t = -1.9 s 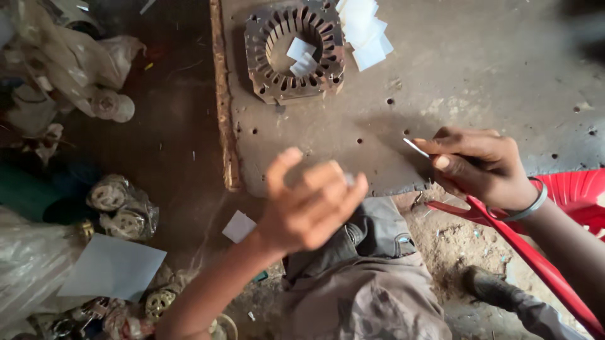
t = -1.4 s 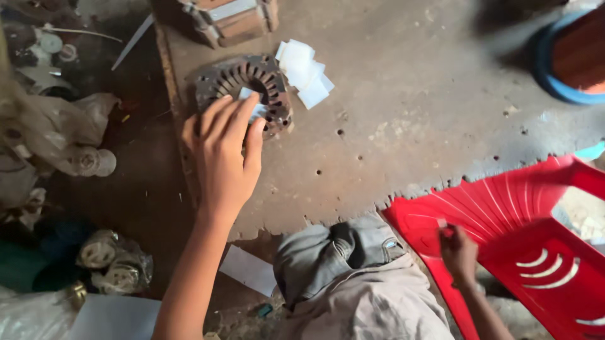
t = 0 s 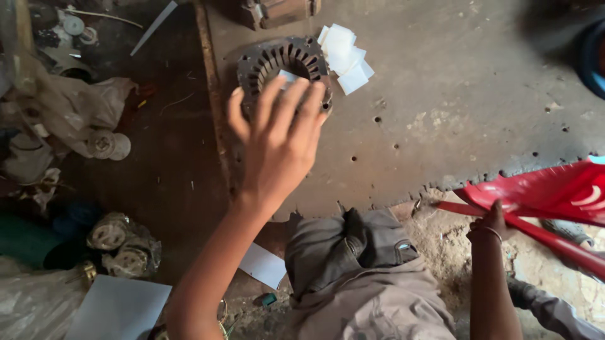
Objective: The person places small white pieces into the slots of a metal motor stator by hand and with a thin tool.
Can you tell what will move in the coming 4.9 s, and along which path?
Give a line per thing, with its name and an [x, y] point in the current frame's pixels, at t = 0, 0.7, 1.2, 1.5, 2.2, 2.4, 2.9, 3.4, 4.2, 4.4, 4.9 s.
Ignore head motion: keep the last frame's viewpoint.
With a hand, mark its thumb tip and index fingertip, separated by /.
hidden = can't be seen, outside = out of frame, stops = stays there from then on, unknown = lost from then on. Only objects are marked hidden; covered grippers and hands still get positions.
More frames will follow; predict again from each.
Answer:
thin metal blade tool: hidden [496, 193] [385, 165] [383, 167] [381, 183] [380, 173] [382, 173] [384, 173] [369, 191] [373, 194] [424, 146]
small white insulation piece: hidden [365, 149] [354, 168] [368, 178] [366, 179] [362, 177] [359, 176] [356, 175] [353, 172] [354, 173] [287, 71]
left hand: [322, 116]/[315, 84] [354, 145]/[356, 150] [351, 174]/[362, 151] [357, 199]/[365, 175] [365, 211]/[372, 187] [364, 210]/[370, 186] [368, 187]/[365, 168] [356, 186]/[358, 171] [351, 198]/[358, 170] [359, 202]/[360, 177] [272, 60]/[279, 57]
right hand: [503, 192]/[506, 207] [497, 197]/[481, 213] [425, 188]/[397, 162] [426, 196]/[391, 165] [435, 206]/[390, 173] [430, 207]/[388, 168] [414, 209]/[378, 196] [432, 196]/[398, 169] [408, 197]/[378, 184] [426, 197]/[390, 181] [443, 157]/[427, 142]

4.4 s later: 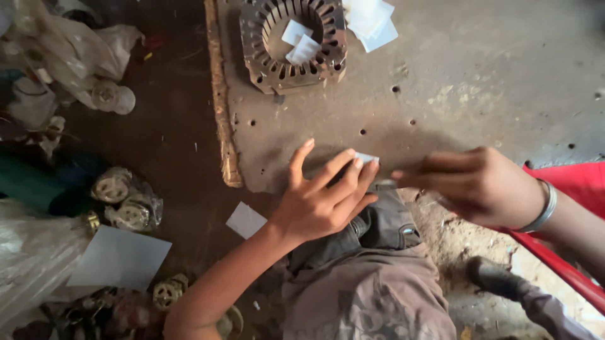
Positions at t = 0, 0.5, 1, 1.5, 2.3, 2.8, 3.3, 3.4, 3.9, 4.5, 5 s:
thin metal blade tool: [385, 183] [450, 136] [453, 139] [456, 139] [455, 139] [399, 151] [393, 166] [396, 171] [406, 197] [391, 158] [390, 155]
small white insulation piece: [366, 160] [302, 38] [287, 26] stops
small white insulation piece: hidden hidden hidden hidden [383, 131] [383, 144] [373, 140] [371, 136] [371, 145] [373, 149] [371, 140]
left hand: [368, 191]/[373, 165] [287, 22]/[295, 19] [359, 41]/[368, 11] [371, 47]/[385, 25] [369, 163]/[390, 145] [370, 177]/[389, 158] [390, 187]/[387, 139] [390, 185]/[391, 146] [371, 162]/[369, 139] [368, 183]/[378, 161] [376, 175]/[378, 145]
right hand: [442, 192]/[405, 171] [470, 150]/[454, 131] [472, 153]/[457, 134] [474, 151]/[459, 135] [472, 152]/[459, 135] [448, 189]/[413, 148] [446, 190]/[408, 156] [455, 191]/[409, 162] [449, 217]/[419, 191] [444, 196]/[407, 153] [423, 180]/[402, 149]

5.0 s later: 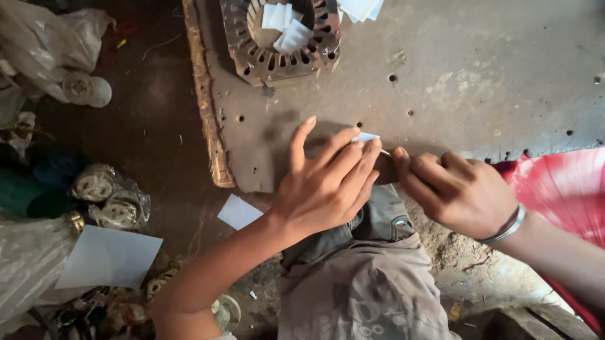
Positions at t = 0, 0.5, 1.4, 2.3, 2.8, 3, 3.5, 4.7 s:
thin metal blade tool: [386, 155] [430, 137] [437, 139] [437, 143] [415, 149] [389, 152] [384, 151] [385, 163]
small white insulation piece: [367, 140] [341, 176] hidden hidden [279, 23] stops
small white insulation piece: hidden hidden hidden outside [366, 142] [361, 147] [365, 151] [361, 161]
left hand: [371, 175]/[374, 144] [345, 183]/[355, 178] unknown
right hand: [419, 180]/[398, 149] [451, 160]/[431, 146] [455, 155]/[438, 140] [455, 158]/[439, 146] [444, 165]/[423, 143] [437, 183]/[404, 149] [432, 191]/[395, 152] [438, 194]/[399, 164]

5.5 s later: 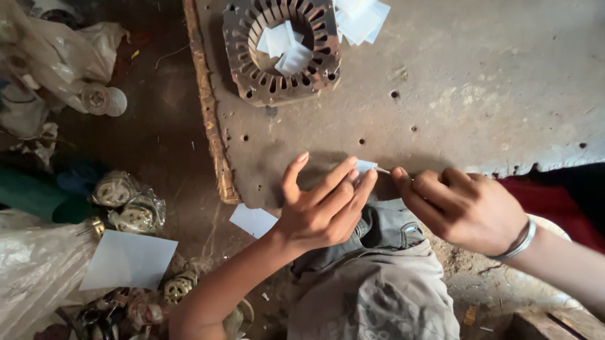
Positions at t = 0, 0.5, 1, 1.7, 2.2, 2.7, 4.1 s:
thin metal blade tool: [384, 172] [429, 167] [465, 169] [464, 175] [468, 170] [400, 173] [388, 183]
small white insulation piece: [365, 169] [363, 195] [299, 51] [288, 44] [279, 39] stops
small white insulation piece: hidden hidden hidden outside [380, 140] [378, 167] [375, 174]
left hand: [358, 195]/[371, 171] [364, 212]/[372, 197] [300, 47]/[302, 31] [361, 13]/outside [361, 143]/[381, 138] [382, 209]/[389, 181] [379, 202]/[377, 188]
right hand: [429, 196]/[397, 168] [457, 190]/[434, 180] [477, 181]/[469, 163] [473, 187]/[467, 167] [479, 180]/[472, 161] [444, 199]/[418, 171] [444, 207]/[397, 181]

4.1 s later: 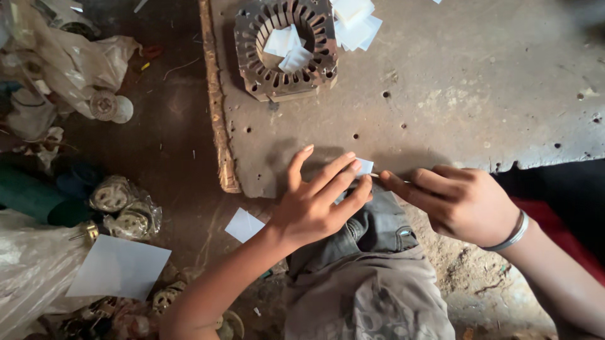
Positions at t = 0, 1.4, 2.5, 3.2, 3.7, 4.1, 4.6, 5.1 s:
thin metal blade tool: [375, 176] [374, 155] [372, 159] [370, 169] [368, 157] [388, 151] [408, 154] [410, 154]
small white insulation piece: [363, 167] [357, 162] [364, 190] [355, 161] [353, 163] hidden hidden hidden
left hand: [367, 194]/[364, 180] [355, 175]/[356, 156] [366, 192]/[367, 174] [361, 189]/[361, 171] [364, 190]/[359, 176] [311, 113]/[317, 112] [353, 15]/[343, 4] [353, 21]/outside
right hand: [428, 200]/[383, 172] [424, 191]/[381, 151] [425, 195]/[382, 155] [421, 195]/[378, 164] [421, 190]/[381, 156] [422, 175]/[401, 152] [428, 171]/[410, 156] [428, 171]/[412, 155]

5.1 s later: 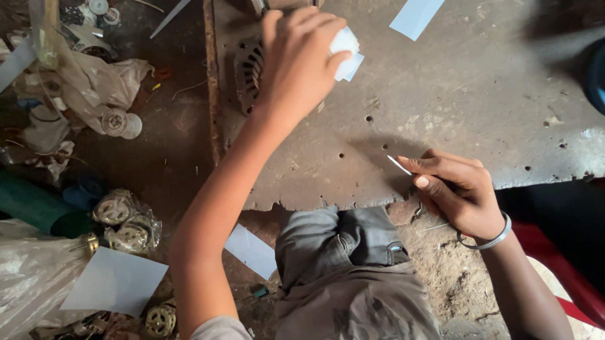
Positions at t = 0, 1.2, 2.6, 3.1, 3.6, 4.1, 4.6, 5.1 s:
thin metal blade tool: [399, 165] [397, 164] [365, 168] [368, 183] [374, 162] [371, 167] [370, 182] [369, 185]
small white insulation piece: [345, 42] [347, 166] [343, 167] [352, 171] [347, 186] [353, 174] [355, 169] [352, 163]
left hand: [346, 52]/[342, 31] [348, 186]/[356, 173] [353, 184]/[358, 169] [351, 198]/[358, 187] [354, 210]/[356, 193] [360, 193]/[363, 173] [350, 195]/[358, 180] [357, 191]/[358, 167]
right hand: [416, 180]/[401, 166] [417, 179]/[402, 161] [412, 202]/[374, 169] [415, 206]/[377, 179] [418, 191]/[382, 162] [417, 199]/[380, 165] [418, 204]/[379, 175] [415, 201]/[380, 181]

